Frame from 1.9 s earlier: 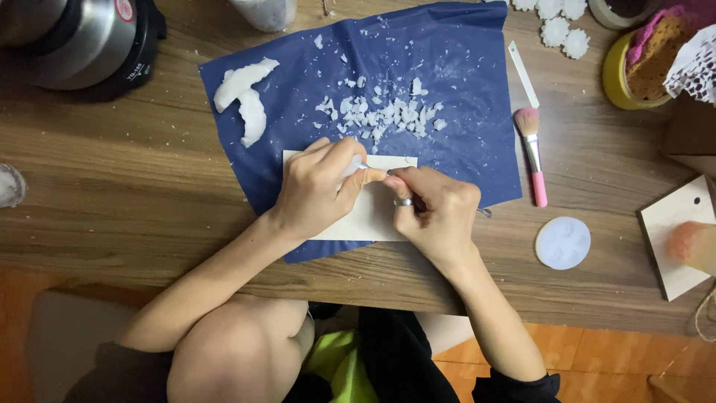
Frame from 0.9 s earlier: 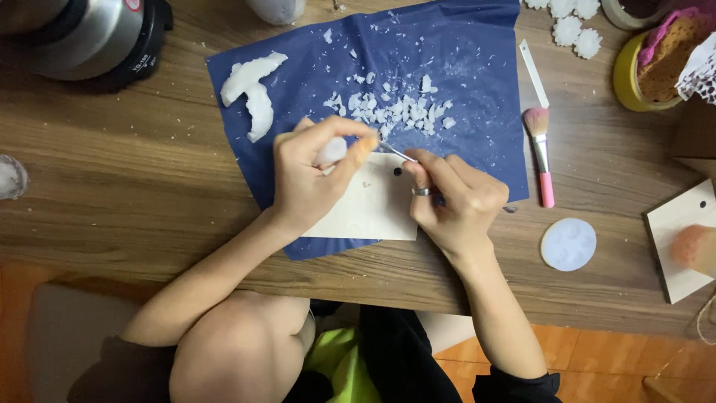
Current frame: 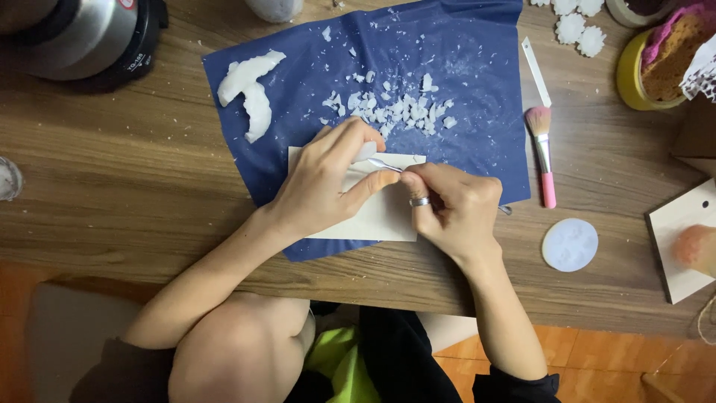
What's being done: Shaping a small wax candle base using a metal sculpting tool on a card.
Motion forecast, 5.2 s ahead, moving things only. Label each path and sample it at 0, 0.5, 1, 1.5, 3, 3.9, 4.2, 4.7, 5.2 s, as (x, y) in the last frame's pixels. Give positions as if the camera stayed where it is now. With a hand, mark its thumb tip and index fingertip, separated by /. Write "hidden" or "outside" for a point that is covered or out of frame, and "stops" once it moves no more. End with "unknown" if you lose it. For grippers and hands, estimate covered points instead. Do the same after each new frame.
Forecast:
small white wax candle piece: (365, 152) (370, 163) (360, 166) (354, 169) (367, 151) (353, 177) (358, 162) (373, 176) (374, 181)
thin metal sculpting tool: (399, 170) (393, 173) (394, 171) (398, 166) (398, 170) (408, 171) (425, 164) (429, 181) (424, 171)
left hand: (389, 167)/(382, 150) (386, 166)/(376, 167) (385, 166)/(369, 167) (385, 160)/(355, 178) (390, 165)/(383, 151) (388, 166)/(357, 185) (386, 167)/(377, 158) (381, 182)/(383, 167) (396, 195)/(382, 174)
right hand: (405, 173)/(405, 186) (400, 176)/(400, 191) (400, 176)/(400, 188) (402, 170)/(400, 180) (404, 172)/(404, 187) (409, 175)/(406, 178) (426, 164)/(420, 174) (408, 176)/(410, 177) (418, 181)/(415, 166)

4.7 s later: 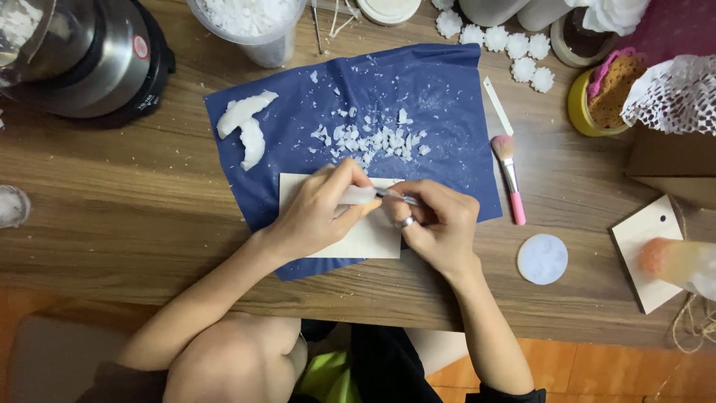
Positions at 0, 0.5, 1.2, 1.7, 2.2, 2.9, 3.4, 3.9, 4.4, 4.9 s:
small white wax candle piece: (357, 196) (358, 200) (342, 184) (346, 166) (346, 170) (345, 186) (339, 170) (350, 184) (342, 187) (339, 190)
thin metal sculpting tool: (407, 199) (402, 190) (402, 169) (382, 185) (376, 186) (377, 189) stops
left hand: (364, 201)/(365, 187) (378, 212)/(365, 193) (358, 195)/(347, 178) (371, 192)/(360, 169) (366, 184)/(356, 162) (363, 190)/(348, 191) (367, 191)/(348, 171) (356, 189)/(354, 184) (351, 190)/(343, 194) (358, 188)/(343, 197)
right hand: (388, 195)/(390, 195) (397, 199)/(394, 186) (409, 179)/(405, 174) (388, 191)/(389, 193) (380, 189)/(380, 187) (381, 193)/(379, 198) (381, 193)/(380, 199) stops

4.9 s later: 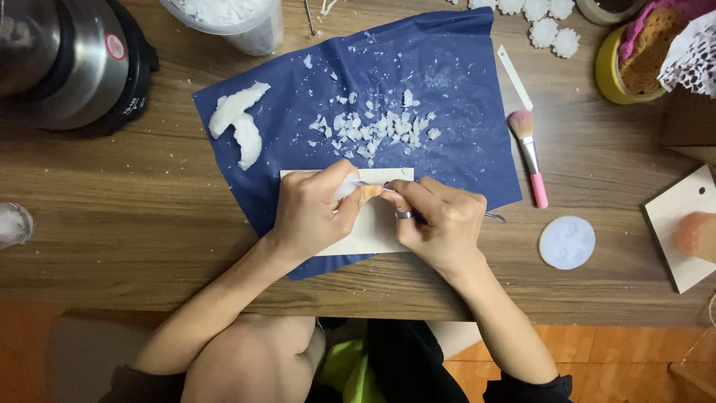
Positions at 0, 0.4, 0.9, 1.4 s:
small white wax candle piece: (347, 187) (345, 188) (340, 190) (347, 161)
thin metal sculpting tool: (387, 189) (388, 190) (395, 180) (401, 180)
left hand: (367, 184)/(351, 195) (366, 183)/(349, 196) (368, 176)/(341, 198) (346, 174)/(349, 149)
right hand: (394, 191)/(394, 198) (396, 192)/(395, 198) (399, 185)/(398, 188) (403, 181)/(403, 186)

